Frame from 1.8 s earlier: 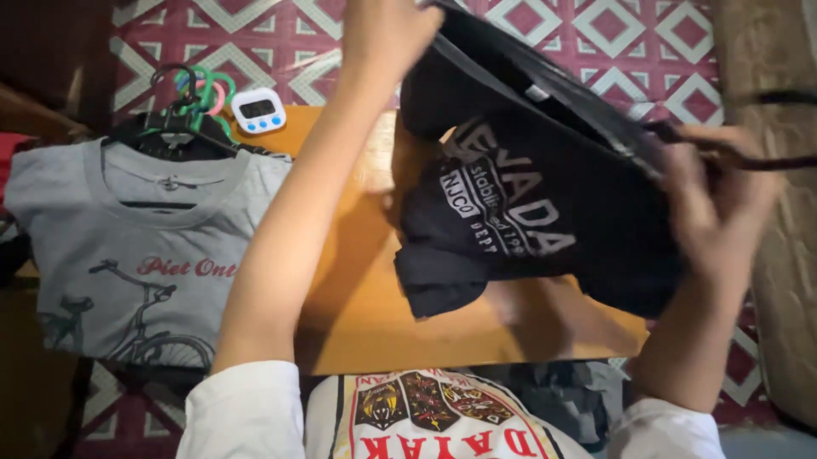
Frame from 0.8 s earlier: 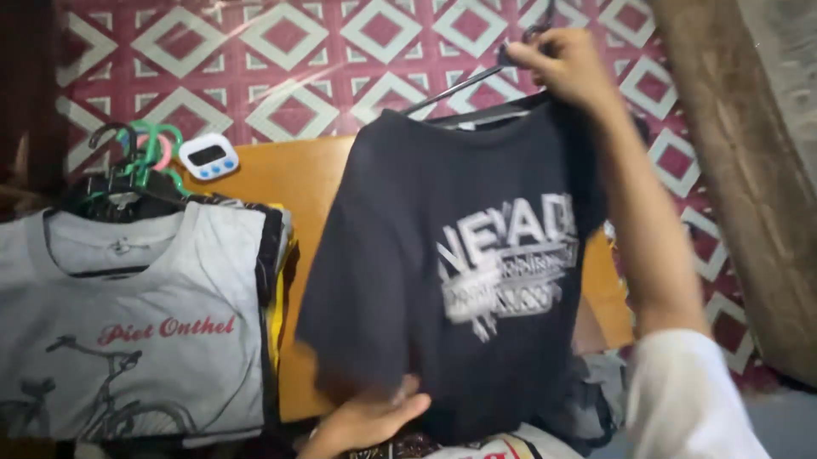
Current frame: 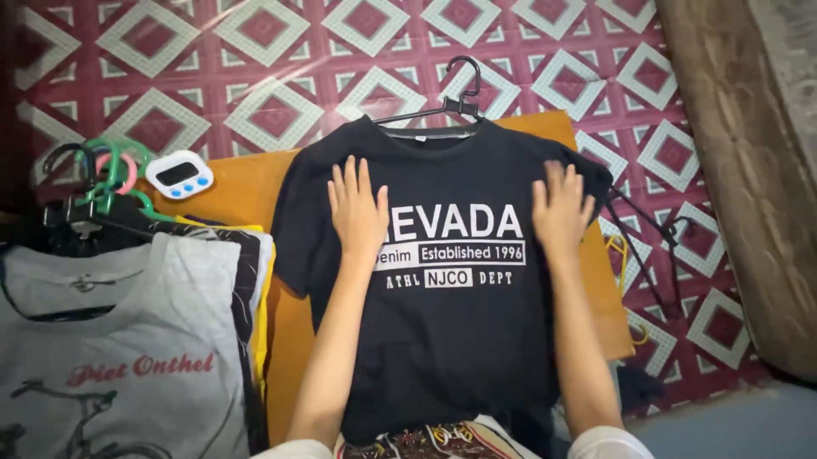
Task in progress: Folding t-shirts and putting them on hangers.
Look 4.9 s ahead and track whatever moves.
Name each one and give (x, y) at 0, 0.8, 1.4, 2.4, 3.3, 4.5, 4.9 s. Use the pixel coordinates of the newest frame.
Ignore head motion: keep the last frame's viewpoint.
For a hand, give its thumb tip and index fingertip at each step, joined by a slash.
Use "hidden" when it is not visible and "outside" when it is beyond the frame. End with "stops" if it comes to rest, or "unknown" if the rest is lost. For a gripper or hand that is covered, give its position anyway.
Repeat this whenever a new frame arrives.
black Nevada t-shirt: (449, 268) (441, 263) (440, 269) (438, 279) (446, 283) stops
black plastic hanger: (460, 107) (431, 100) (417, 93) (424, 106) (440, 125) stops
left hand: (388, 188)/(367, 161) (432, 217)/(407, 178) (421, 203)/(391, 171) (414, 206)/(386, 173) (419, 284)/(395, 245) (437, 229)/(425, 202) (416, 293)/(396, 258)
right hand: (521, 183)/(539, 160) (447, 107)/(453, 108) (438, 167)/(452, 135) (464, 120)/(467, 114) (613, 201)/(629, 197) (465, 206)/(480, 177) (506, 273)/(523, 247)

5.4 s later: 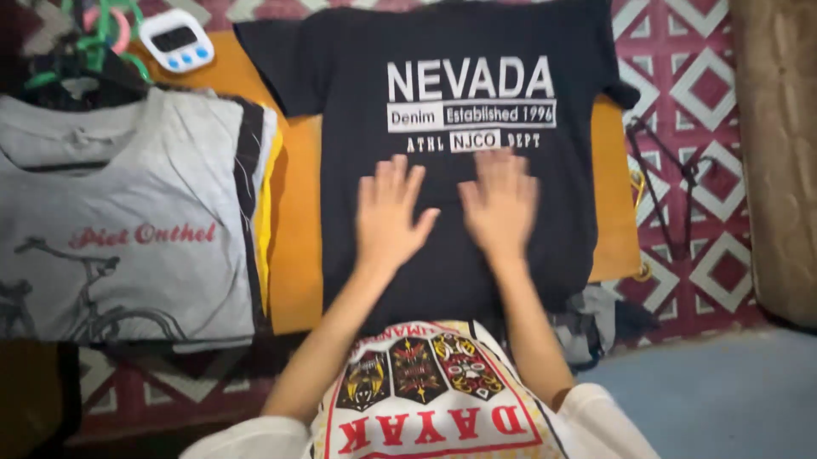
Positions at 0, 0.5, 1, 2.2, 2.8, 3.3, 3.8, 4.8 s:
black Nevada t-shirt: (462, 159) (465, 155) (459, 163) (463, 174) (456, 163) (616, 148) outside (492, 113)
left hand: (425, 209)/(408, 165) (406, 257)/(389, 209) (333, 261)/(307, 232) (462, 132)/(429, 76) outside outside (799, 97)/outside (365, 136)/(309, 112)
right hand: (476, 184)/(495, 154) (529, 210)/(567, 192) (566, 290)/(564, 278) (510, 147)/(534, 113) outside outside (757, 182)/(779, 129) (664, 167)/(673, 159)

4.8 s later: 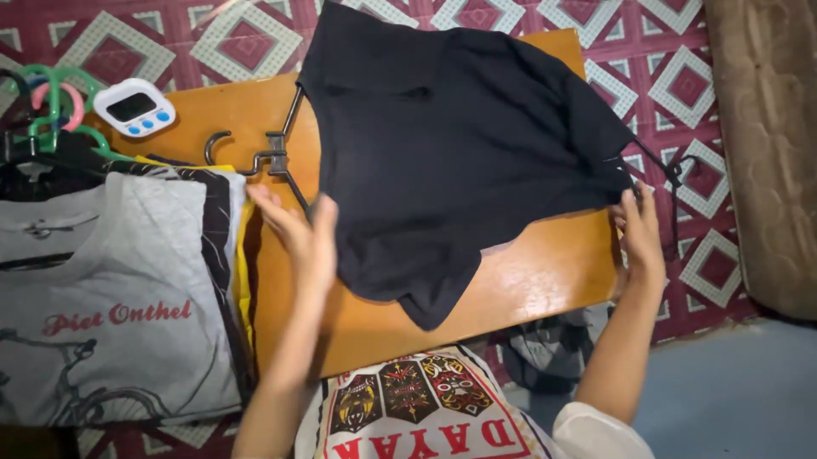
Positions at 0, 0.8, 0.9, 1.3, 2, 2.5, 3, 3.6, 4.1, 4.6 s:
black Nevada t-shirt: (453, 159) (457, 177) (458, 175) (464, 184) (466, 162) (465, 154) (447, 157) (446, 168) (459, 182) (468, 182)
left hand: (328, 200)/(269, 182) (378, 290)/(371, 272) (391, 234)/(387, 200) (339, 40)/(334, 16) (362, 141)/(356, 99) (357, 136)/(350, 96) (355, 138)/(347, 98) (341, 167)/(314, 126) (353, 243)/(331, 206) (413, 253)/(393, 201)
right hand: (624, 194)/(633, 183) (611, 231)/(656, 204) (605, 202)/(656, 172) (688, 126)/(695, 129) (659, 209)/(657, 197) (657, 225)/(663, 204) (587, 153)/(607, 133) (636, 257)/(624, 257) (651, 272)/(681, 263) (580, 209)/(608, 192)

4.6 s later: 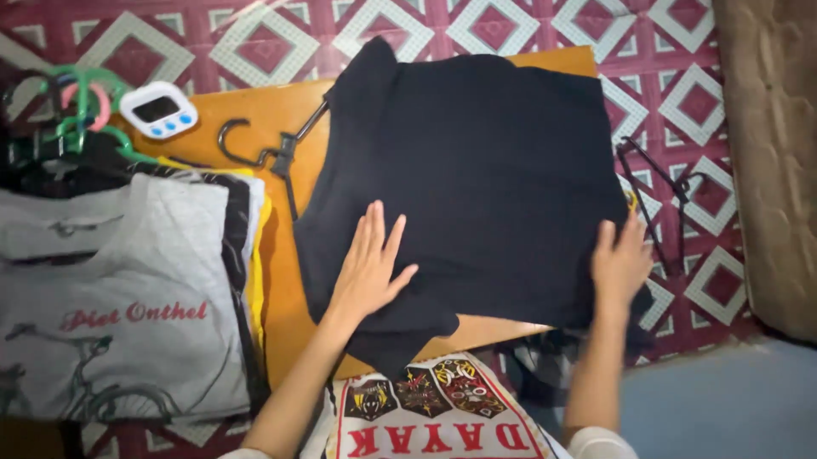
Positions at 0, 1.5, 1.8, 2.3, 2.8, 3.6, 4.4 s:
black Nevada t-shirt: (472, 198) (443, 192) (452, 202) (452, 200) (460, 192) (465, 186) (458, 177)
left hand: (416, 269)/(397, 217) (365, 348)/(368, 295) (348, 348)/(357, 332) (330, 358)/(344, 336) (327, 293)/(321, 272) (316, 282)/(318, 291) (320, 241)/(324, 233)
right hand: (584, 226)/(612, 209) (538, 247)/(564, 215) (434, 327)/(424, 294) (423, 391)/(428, 350) (446, 328)/(449, 292) (652, 301)/(636, 287) (591, 231)/(601, 230)

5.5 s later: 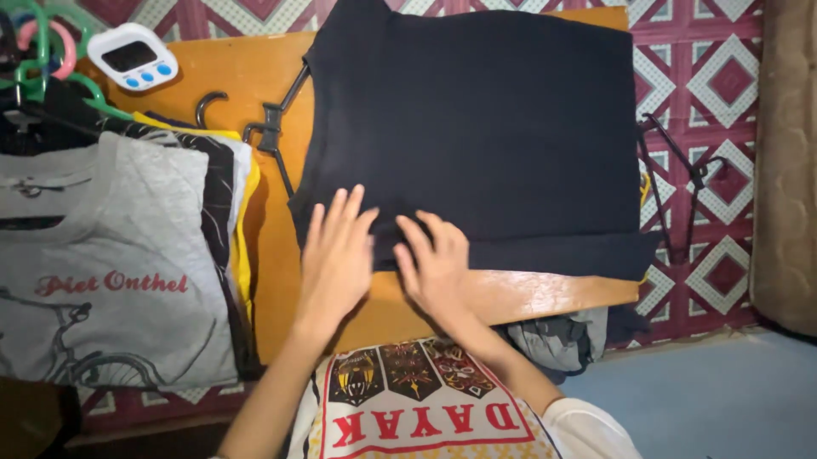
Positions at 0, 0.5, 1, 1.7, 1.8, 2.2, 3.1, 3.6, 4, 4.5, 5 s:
left hand: (357, 237)/(357, 212) (384, 243)/(374, 225) (386, 192)/(377, 179) (375, 197)/(368, 184) (374, 197)/(366, 184) (379, 248)/(373, 238) (388, 287)/(381, 273) (374, 187)/(373, 192) (321, 231)/(297, 220) (334, 225)/(325, 215) (336, 229)/(321, 195)
right hand: (401, 246)/(407, 218) (614, 257)/(632, 240) (652, 239)/(645, 243) (725, 295)/(714, 282) (737, 305)/(722, 293) (691, 287)/(706, 275) (639, 328)/(638, 300) (653, 231)/(655, 221) (629, 227)/(654, 221) (443, 224)/(463, 185) (417, 219)/(427, 190)

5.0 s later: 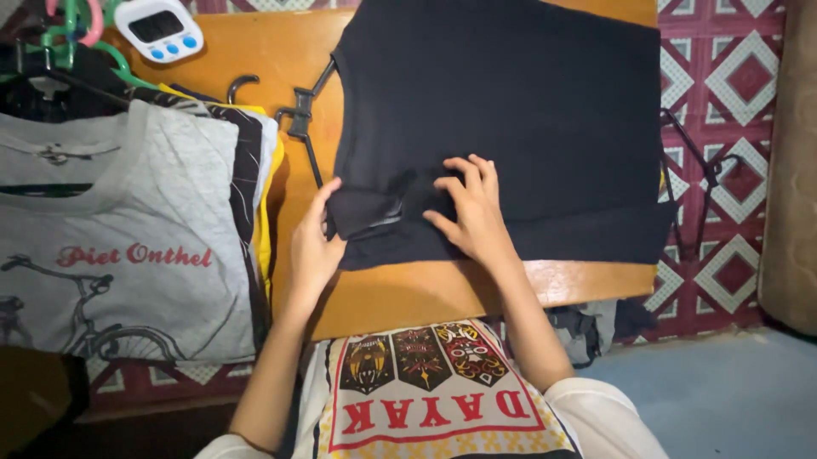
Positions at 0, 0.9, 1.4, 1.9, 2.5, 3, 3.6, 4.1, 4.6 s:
black Nevada t-shirt: (498, 140) (494, 157) (508, 141) (490, 176) (496, 190) (494, 182) (483, 182) (493, 189) (494, 185)
left hand: (349, 219)/(335, 184) outside outside (339, 60)/(363, 51) (359, 68)/(356, 56) (460, 97)/(447, 39) (447, 95)/(433, 40) (448, 95)/(436, 42) (522, 238)/(532, 193)
right hand: (431, 212)/(442, 183) (644, 42)/(642, 30) (676, 91)/(686, 75) (675, 138)/(684, 114) (449, 111)/(453, 96) (550, 111)/(578, 68) (557, 121)/(586, 83) (473, 181)/(491, 138) (631, 205)/(666, 181)

